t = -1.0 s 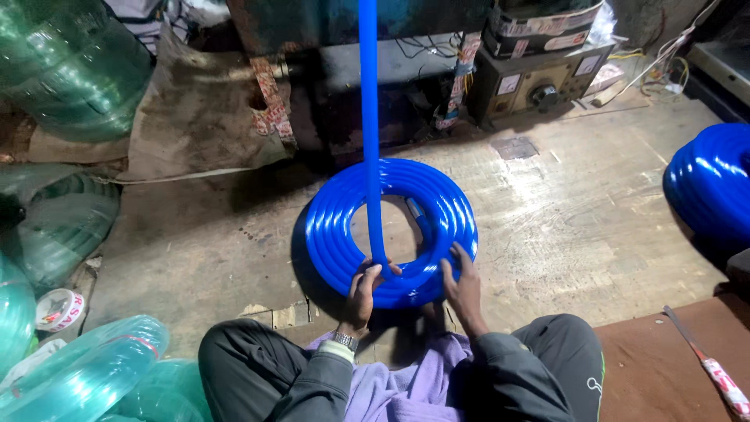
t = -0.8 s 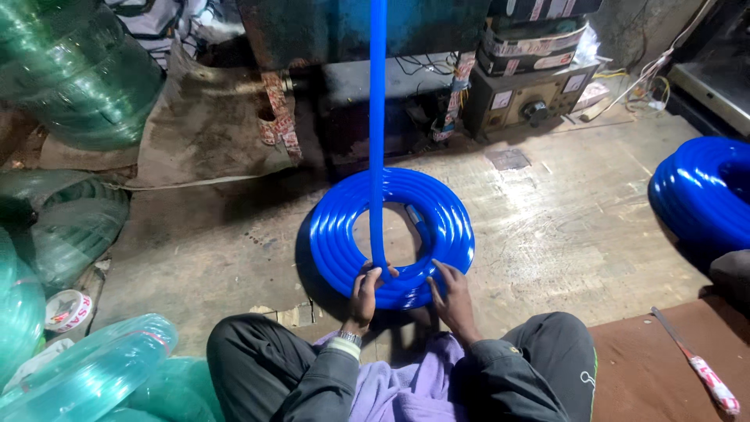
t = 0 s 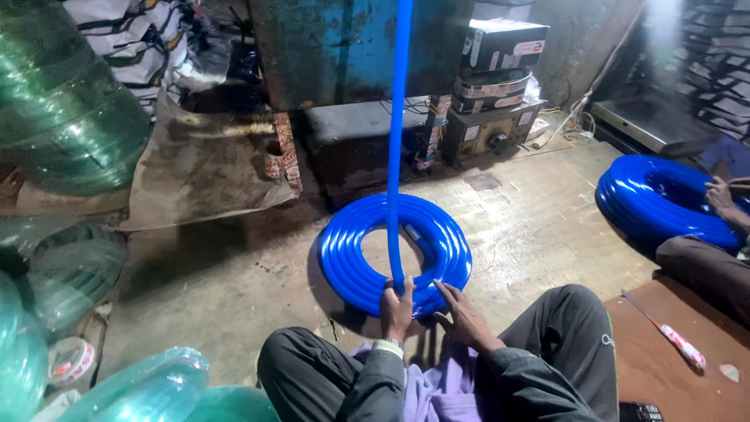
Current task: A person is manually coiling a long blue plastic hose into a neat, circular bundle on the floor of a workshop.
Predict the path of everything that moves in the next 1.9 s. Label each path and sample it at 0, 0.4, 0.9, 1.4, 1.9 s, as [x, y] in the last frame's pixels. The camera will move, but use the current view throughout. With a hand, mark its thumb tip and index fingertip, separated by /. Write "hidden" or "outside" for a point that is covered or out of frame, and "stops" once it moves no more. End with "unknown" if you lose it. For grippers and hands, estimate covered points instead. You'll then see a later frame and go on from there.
blue coiled plastic hose: [394, 254] [397, 252] [416, 255] [416, 250] [410, 248]
left hand: [408, 277]/[408, 283] [397, 280]/[409, 290] [398, 294]/[388, 284] [394, 283]/[385, 288] [386, 256]/[372, 264]
right hand: [433, 317]/[435, 279] [430, 308]/[425, 285] [437, 306]/[437, 287] [437, 291]/[439, 275] [438, 278]/[439, 265]

